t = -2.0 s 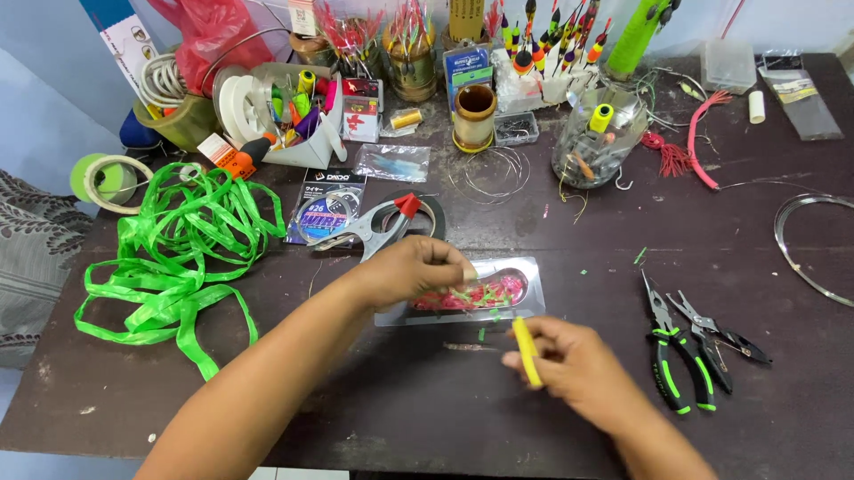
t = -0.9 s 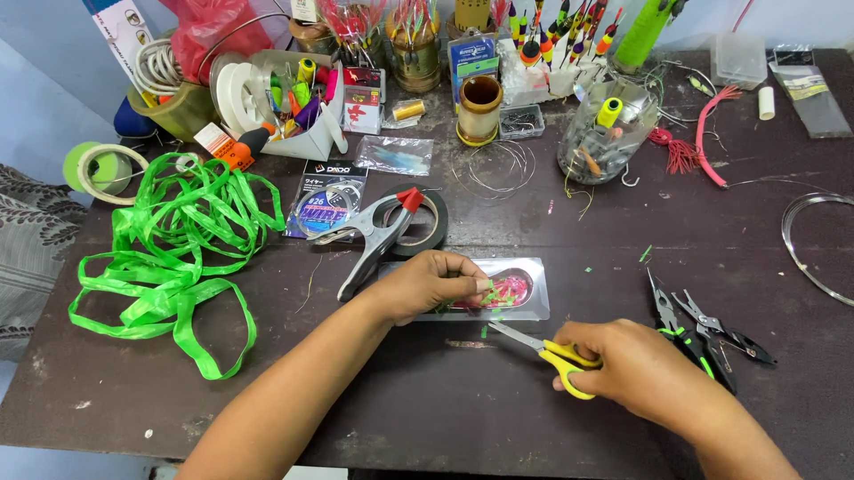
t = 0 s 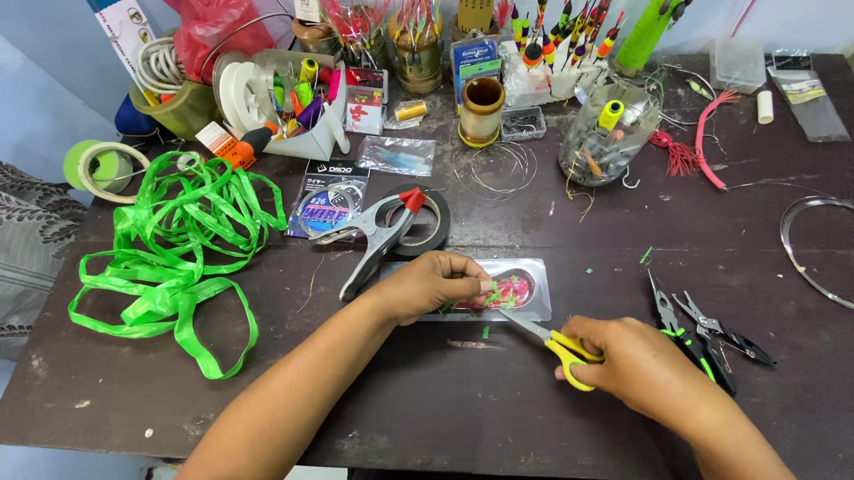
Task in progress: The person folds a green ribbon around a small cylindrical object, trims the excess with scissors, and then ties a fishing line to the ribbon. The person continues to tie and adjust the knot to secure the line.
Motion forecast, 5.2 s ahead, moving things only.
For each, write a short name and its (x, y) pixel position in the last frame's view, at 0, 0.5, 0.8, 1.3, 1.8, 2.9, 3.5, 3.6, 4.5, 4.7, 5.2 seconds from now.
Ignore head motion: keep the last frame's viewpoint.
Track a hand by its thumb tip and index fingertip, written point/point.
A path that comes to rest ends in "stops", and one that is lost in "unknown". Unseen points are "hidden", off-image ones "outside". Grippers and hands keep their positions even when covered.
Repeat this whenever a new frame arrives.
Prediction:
yellow-handled scissors: (555, 344) (544, 347) (602, 272) (569, 236) stops
short piece of green ribbon: (492, 285) (488, 278) (465, 263) (440, 252) (441, 257) (437, 256) (446, 259) (450, 260) (465, 275) (468, 278) (460, 274)
left hand: (489, 288)/(486, 290) (487, 280)/(486, 284) (464, 265)/(466, 271) (443, 252)/(444, 252) (440, 256)/(443, 255) (437, 255)/(440, 255) (444, 263)/(447, 261) (450, 264)/(453, 263) (471, 274)/(473, 283) stops
right hand: (558, 375)/(567, 361) (544, 380)/(555, 367) (598, 307)/(612, 282) (589, 260)/(588, 240) (486, 339)/(483, 331) (496, 306)/(500, 300) (496, 273)/(500, 272) (488, 272)/(477, 258) (467, 277)/(461, 277) (467, 276)/(464, 282) (485, 278)/(482, 283)

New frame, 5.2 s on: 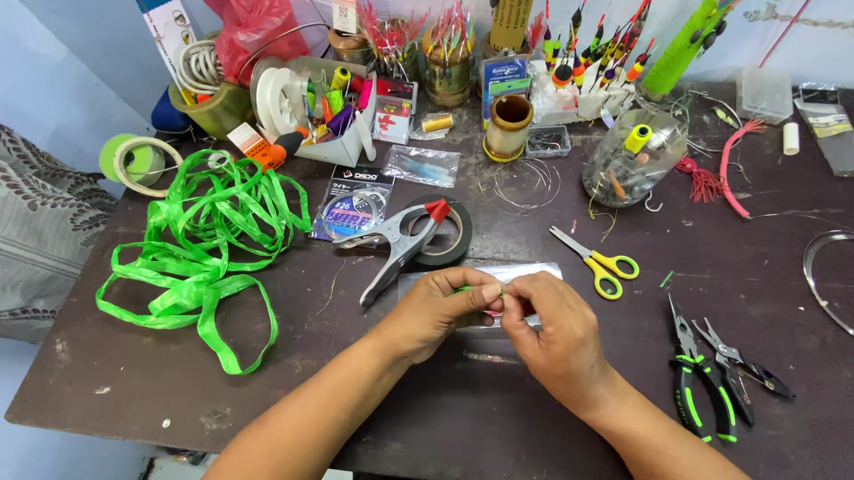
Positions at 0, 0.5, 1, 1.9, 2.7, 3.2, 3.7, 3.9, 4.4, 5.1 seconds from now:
short piece of green ribbon: (486, 288) (494, 287) (500, 273) (520, 285) (515, 284) (401, 228) (406, 230) (409, 232) (411, 232) (388, 219)
clear blister pack of pink and green scraps: (480, 297) (480, 297) (480, 297) (480, 297) (480, 297) (480, 301) (522, 311) (630, 285) (726, 266) (735, 277)
metal spring clamp with red tips: (399, 239) (399, 239) (399, 239) (399, 239) (399, 239) (421, 233) (427, 228) (429, 228) (428, 231) (407, 235)
left hand: (495, 290)/(500, 293) (493, 275)/(501, 281) (475, 264)/(473, 224) (513, 294)/(516, 292) (505, 294)/(508, 297) (419, 223)/(420, 215) (422, 225)/(422, 216) (424, 229)/(425, 219) (424, 228)/(425, 221) (405, 216)/(401, 207)
right hand: (512, 294)/(509, 299) (511, 286)/(508, 288) (537, 276)/(533, 276) (522, 285)/(518, 283) (518, 286)/(515, 284) (498, 331)/(501, 260) (549, 361)/(544, 274) (632, 338)/(667, 258) (700, 299)/(779, 265) (477, 216)/(470, 196)

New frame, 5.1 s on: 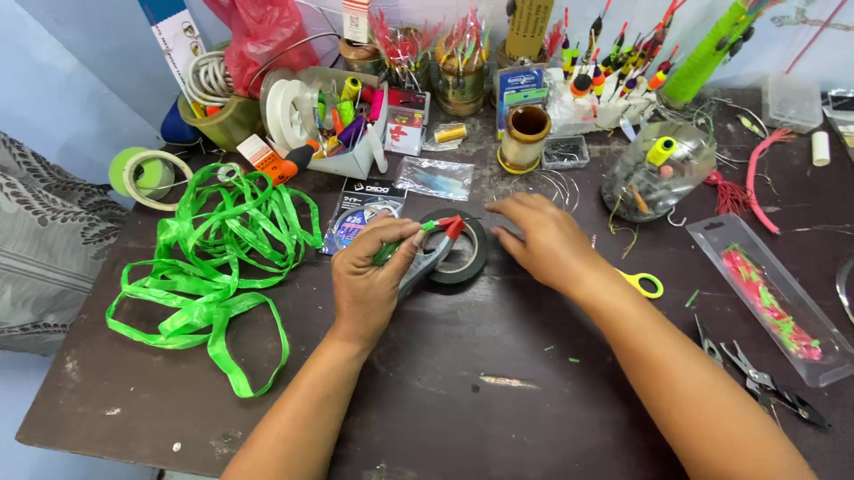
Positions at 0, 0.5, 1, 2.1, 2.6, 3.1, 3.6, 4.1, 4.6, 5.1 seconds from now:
short piece of green ribbon: (404, 240) (380, 232) (407, 248) (524, 305) (538, 304) (542, 306) (540, 307) (520, 311) (509, 308) (505, 313)
metal spring clamp with red tips: (424, 257) (408, 260) (423, 301) (495, 359) (488, 361) (484, 364) (481, 364) (480, 363) (483, 361) (491, 331)
left hand: (422, 236)/(419, 228) (402, 226)/(398, 217) (428, 246)/(425, 237) (525, 312)/(532, 306) (526, 318)/(534, 305) (524, 320)/(535, 305) (526, 318)/(535, 307) (526, 319)/(536, 305) (528, 320)/(532, 295) (533, 318)/(534, 307)
right hand: (495, 232)/(488, 211) (451, 248)/(436, 228) (466, 285)/(459, 273) (528, 315)/(527, 290) (542, 313)/(533, 295) (544, 316)/(531, 290) (548, 316)/(538, 301) (552, 315)/(546, 313) stops

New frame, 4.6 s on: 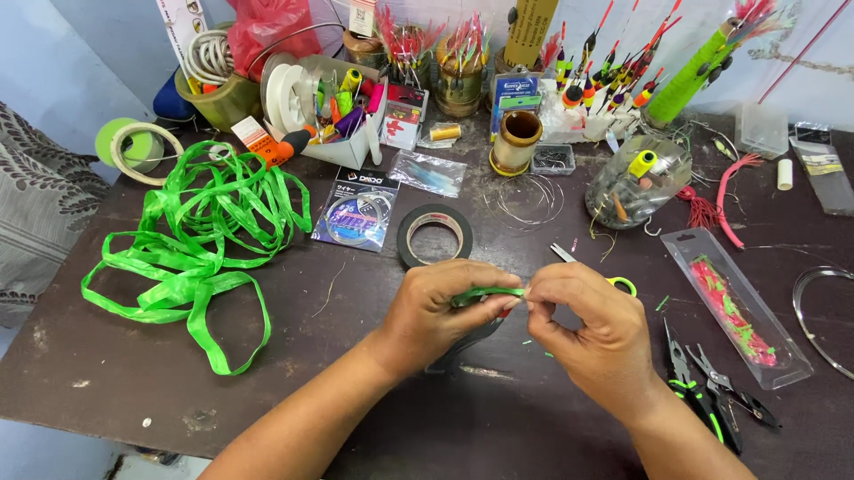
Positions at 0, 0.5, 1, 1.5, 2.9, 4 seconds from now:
short piece of green ribbon: (494, 292) (490, 297) (490, 299) (520, 286) (535, 296) (539, 298)
metal spring clamp with red tips: (466, 340) (475, 313) (476, 313) hidden hidden hidden
left hand: (511, 305)/(516, 281) (515, 303)/(518, 292) (516, 300)/(520, 292) (507, 295)/(508, 291) (524, 298)/(532, 298) (523, 304)/(525, 302)
right hand: (532, 299)/(528, 301) (532, 300)/(529, 299) (535, 298)/(533, 297) (747, 227)/(742, 217) (627, 255)/(626, 251) (618, 254)/(620, 254)

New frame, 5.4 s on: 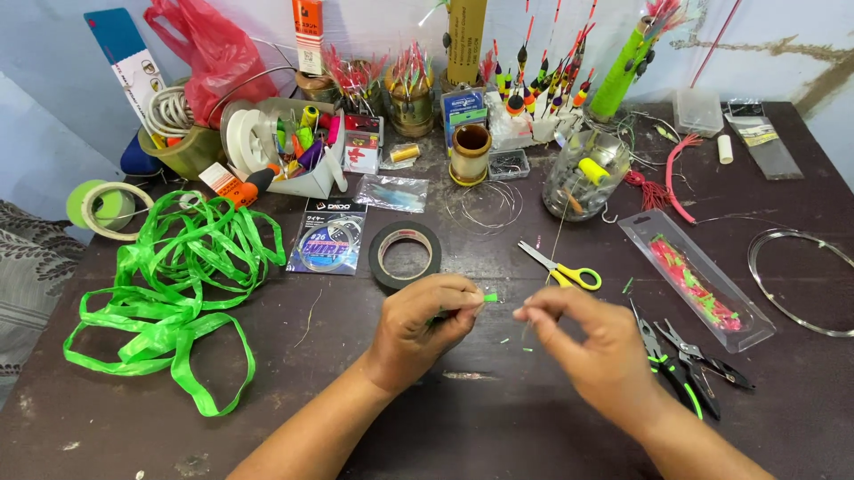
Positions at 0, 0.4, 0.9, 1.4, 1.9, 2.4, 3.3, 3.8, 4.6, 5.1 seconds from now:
short piece of green ribbon: (488, 297) (487, 297) (490, 298) (506, 304) (508, 303) (514, 308) (492, 299) (480, 291) (487, 290) (487, 292)
thin yellow thread: (551, 264) (541, 260) (508, 270) (487, 277) (493, 276) (496, 275) (509, 290) (501, 293) (500, 296) (490, 297)
left hand: (476, 307)/(477, 303) (476, 305)/(476, 304) (481, 303)/(484, 299) (493, 312)/(496, 310) (500, 314)/(497, 308) (500, 317)/(503, 312) (478, 310)/(480, 302) (467, 303)/(470, 297) (474, 305)/(477, 294) (475, 307)/(480, 297)
right hand: (530, 316)/(524, 314) (529, 288)/(528, 286) (514, 263)/(509, 260) (488, 284)/(486, 290) (495, 276)/(497, 284) (501, 276)/(496, 282) (531, 260)/(509, 256) (524, 285)/(493, 261) (518, 295)/(518, 304) (489, 287)/(497, 291)

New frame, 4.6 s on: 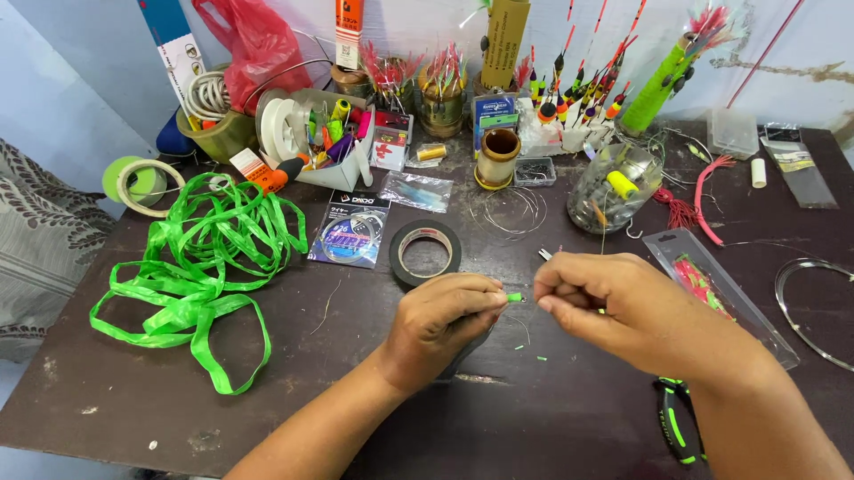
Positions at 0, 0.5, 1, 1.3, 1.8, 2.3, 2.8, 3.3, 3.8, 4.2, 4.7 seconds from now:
thin yellow thread: (528, 304) (518, 304) (513, 307) (511, 309) (514, 309) (514, 309) (516, 315) stops
right hand: (544, 305)/(543, 314) (515, 294)/(522, 299) (519, 295)/(523, 308) (519, 298)/(507, 298) (523, 300)/(521, 301) stops

